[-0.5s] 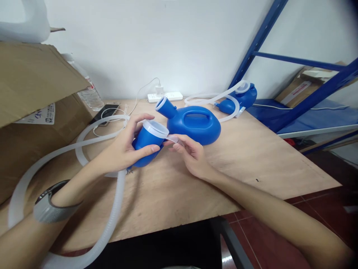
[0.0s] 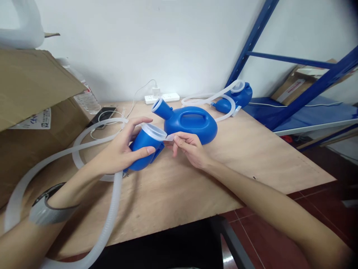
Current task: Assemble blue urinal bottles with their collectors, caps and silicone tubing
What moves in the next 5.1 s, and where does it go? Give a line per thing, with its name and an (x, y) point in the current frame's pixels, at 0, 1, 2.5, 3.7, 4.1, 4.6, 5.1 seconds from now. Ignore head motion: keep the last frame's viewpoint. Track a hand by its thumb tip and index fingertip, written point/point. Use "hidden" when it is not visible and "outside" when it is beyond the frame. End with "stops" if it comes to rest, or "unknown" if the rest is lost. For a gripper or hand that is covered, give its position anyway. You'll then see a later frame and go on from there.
blue collector cup with clear lid: (145, 146) (152, 146) (151, 148) (149, 147) (151, 149) (152, 150) (153, 152)
left hand: (157, 150)/(153, 121) (162, 155)/(150, 107) (158, 153)/(159, 137) (154, 151)/(153, 129) (159, 156)/(157, 133) (158, 155)/(158, 134) (159, 158)/(160, 136)
right hand: (174, 134)/(166, 137) (177, 131)/(177, 140) (167, 142)/(168, 152) (168, 137)/(171, 139) (165, 140)/(164, 138) (165, 141)/(161, 143) (164, 141)/(162, 144)

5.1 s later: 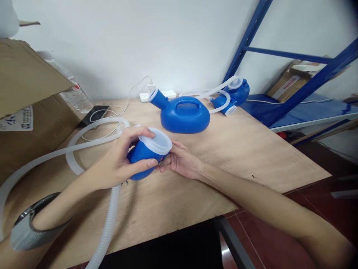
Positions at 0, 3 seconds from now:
blue collector cup with clear lid: (148, 153) (161, 153)
left hand: (154, 160)/(155, 137) (180, 148)/(175, 149)
right hand: (161, 142)/(158, 145) (172, 135)/(166, 139)

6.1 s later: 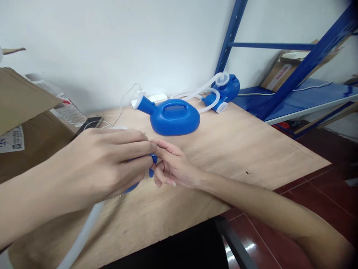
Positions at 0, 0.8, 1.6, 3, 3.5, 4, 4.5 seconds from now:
blue collector cup with clear lid: (141, 166) (124, 146) (131, 149) (165, 137) (169, 138) (180, 144) (159, 141)
translucent silicone tube with end cap: (83, 236) (83, 236) (83, 236) (108, 213) (133, 186) (113, 219) (118, 218)
left hand: (151, 158)/(140, 168) (142, 157)/(149, 159) (137, 157)/(150, 156) outside/(152, 222) outside (133, 164)/(135, 169) (131, 133)/(133, 124)
right hand: (148, 146)/(138, 144) (152, 141)/(145, 145) (151, 142)/(144, 143) (173, 131)/(176, 144) (185, 121)/(172, 136) (186, 123)/(181, 137) (154, 113)/(157, 118)

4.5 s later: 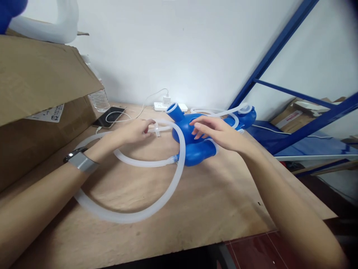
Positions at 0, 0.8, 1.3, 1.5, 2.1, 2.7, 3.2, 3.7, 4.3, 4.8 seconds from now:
translucent silicone tube with end cap: (137, 217) (130, 228) (159, 200) (158, 200) (144, 192) (131, 204) (132, 204) (136, 203) (133, 205) (133, 209)
left hand: (153, 133)/(155, 125) (156, 115)/(157, 118) (158, 81)/(151, 90) (152, 92)/(148, 96) (147, 98)/(144, 103) (153, 106)/(158, 111) (150, 106)/(158, 110) (164, 111)/(169, 102) (172, 118)/(170, 103) (176, 122)/(171, 101)
right hand: (193, 124)/(189, 128) (168, 135)/(174, 141) (179, 116)/(170, 114) (183, 116)/(182, 104) (183, 126)/(181, 113) (170, 132)/(176, 115) (181, 130)/(177, 115) (183, 135)/(181, 117) stops

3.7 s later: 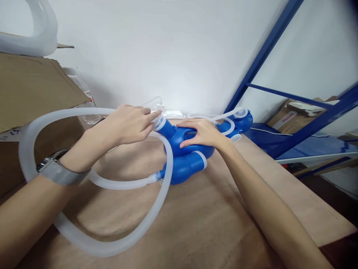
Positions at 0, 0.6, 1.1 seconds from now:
left hand: (154, 121)/(160, 112) (163, 129)/(162, 112) (169, 132)/(162, 110)

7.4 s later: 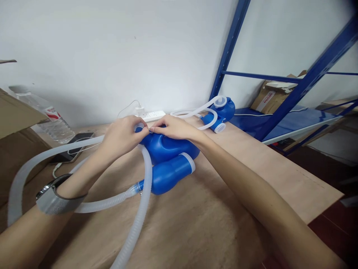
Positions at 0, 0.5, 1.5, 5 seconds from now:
translucent silicone tube with end cap: (135, 232) (135, 231) (136, 235) (142, 208)
right hand: (150, 129)/(156, 138) (151, 130)/(156, 135) (152, 131)/(156, 135) (214, 134)/(221, 132)

